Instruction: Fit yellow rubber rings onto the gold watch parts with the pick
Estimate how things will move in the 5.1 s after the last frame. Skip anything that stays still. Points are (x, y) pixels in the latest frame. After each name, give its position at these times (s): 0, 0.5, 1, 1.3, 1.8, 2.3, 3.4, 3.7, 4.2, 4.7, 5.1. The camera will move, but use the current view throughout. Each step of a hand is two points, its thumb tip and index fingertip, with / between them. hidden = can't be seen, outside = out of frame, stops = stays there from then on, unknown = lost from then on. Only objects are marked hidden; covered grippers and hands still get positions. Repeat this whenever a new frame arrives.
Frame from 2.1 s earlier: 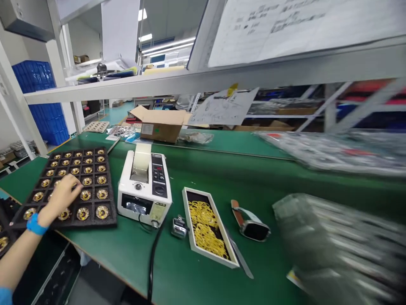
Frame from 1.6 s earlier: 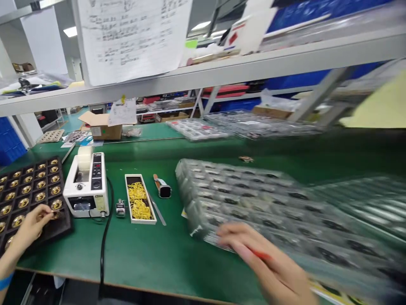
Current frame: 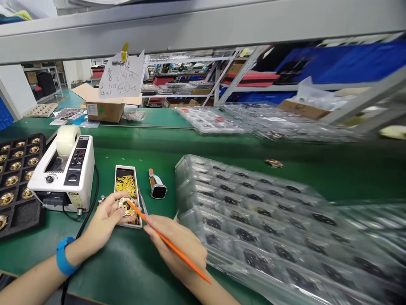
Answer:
orange pick: (168, 242) (154, 245) (173, 249) (146, 232) (151, 230) (152, 225) (142, 219) (147, 243) (319, 253) (328, 204) (285, 187)
gold watch case: (127, 207) (128, 209) (122, 213) (128, 215) (132, 215) (130, 210) (115, 197) (115, 197) (115, 198) (116, 201) (121, 204)
left hand: (130, 206)/(130, 194) (131, 206)/(130, 197) (134, 215)/(130, 210) (130, 226)/(136, 205) (128, 222)/(138, 205) (127, 217)/(134, 199) (119, 202)/(117, 187) (121, 203)/(117, 187) (123, 207)/(119, 190) (124, 207)/(122, 192) (127, 209)/(126, 195)
right hand: (149, 226)/(141, 220) (142, 228)/(130, 221) (157, 229)/(142, 220) (138, 216)/(134, 214) (138, 217)/(138, 224) (136, 213)/(134, 210) (140, 213)/(133, 213) (138, 227)/(133, 225) (331, 247)/(302, 233) (320, 209)/(335, 210) (292, 196)/(284, 199)

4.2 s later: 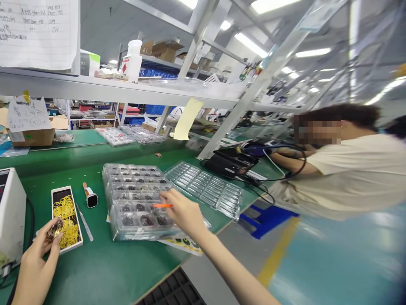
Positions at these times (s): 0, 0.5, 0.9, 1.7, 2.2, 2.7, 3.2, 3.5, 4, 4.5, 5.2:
orange pick: (164, 206) (163, 179) (147, 176) (94, 256) (97, 253) (84, 232) (92, 222) (90, 223) (91, 222) (89, 224) (81, 228)
gold watch case: (55, 230) (56, 233) (61, 234) (72, 241) (67, 243) (65, 238) (67, 234) (70, 234) (72, 234) (72, 235) (66, 239)
left hand: (61, 236)/(57, 220) (63, 235)/(60, 221) (65, 236)/(64, 222) (77, 248)/(79, 230) (72, 248)/(76, 230) (69, 244)/(70, 225) (72, 239)/(72, 219) (74, 239)/(74, 221) (74, 242)/(76, 222) (75, 244)/(76, 224) (72, 234)/(71, 230)
right hand: (164, 200)/(158, 198) (161, 182)/(165, 181) (149, 180)/(149, 182) (86, 242)/(75, 238) (87, 240)/(78, 241) (75, 228)/(69, 233) (77, 224)/(78, 230) (74, 230)/(76, 235) (76, 230)/(77, 236) (76, 229)/(77, 236) (71, 232)/(74, 236)

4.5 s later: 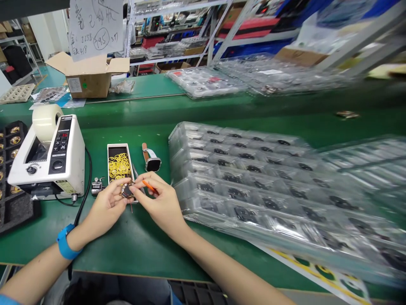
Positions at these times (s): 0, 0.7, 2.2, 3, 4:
orange pick: (149, 186) (138, 187) (143, 213) (141, 213) (149, 217)
gold watch case: (128, 191) (122, 192) (121, 198) stops
left hand: (130, 200)/(132, 181) (128, 191)/(126, 186) (129, 199)/(134, 188) (129, 199)/(133, 189) (128, 203)/(122, 203)
right hand: (133, 187)/(134, 193) (127, 187)/(130, 192) (132, 197)/(129, 196) (131, 196)/(127, 196) (131, 200)/(138, 215)

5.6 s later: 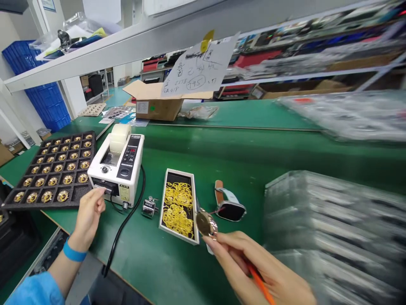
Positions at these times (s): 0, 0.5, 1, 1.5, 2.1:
orange pick: (259, 282) (241, 242) (237, 236) stops
gold watch case: (206, 224) (197, 224) (201, 228) (201, 229) (197, 227)
piece of clear tape: (105, 191) (158, 202) (198, 230) (199, 232) (196, 229)
left hand: (104, 188)/(105, 194) (150, 195)/(148, 205) (196, 222)/(186, 231) (194, 223)/(187, 234) (187, 222)/(181, 229)
right hand: (208, 242)/(208, 245) (214, 230)/(204, 236) (217, 228)/(211, 241) (217, 228)/(210, 241) (215, 228)/(208, 242)

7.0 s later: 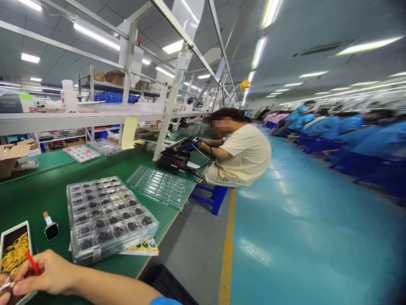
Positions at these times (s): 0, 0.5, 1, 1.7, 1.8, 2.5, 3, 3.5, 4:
orange pick: (34, 264) (32, 266) (36, 270) outside outside (43, 207) (38, 265) (40, 299) (40, 293)
gold watch case: (6, 286) (6, 290) (6, 294) (7, 287) outside (8, 255) (15, 231) stops
right hand: outside/(15, 285) outside/(13, 290) (15, 297)/(19, 294) (24, 292)/(12, 303) outside (30, 213)/(39, 216) (22, 270)/(25, 290) (21, 302)/outside (22, 304)/outside

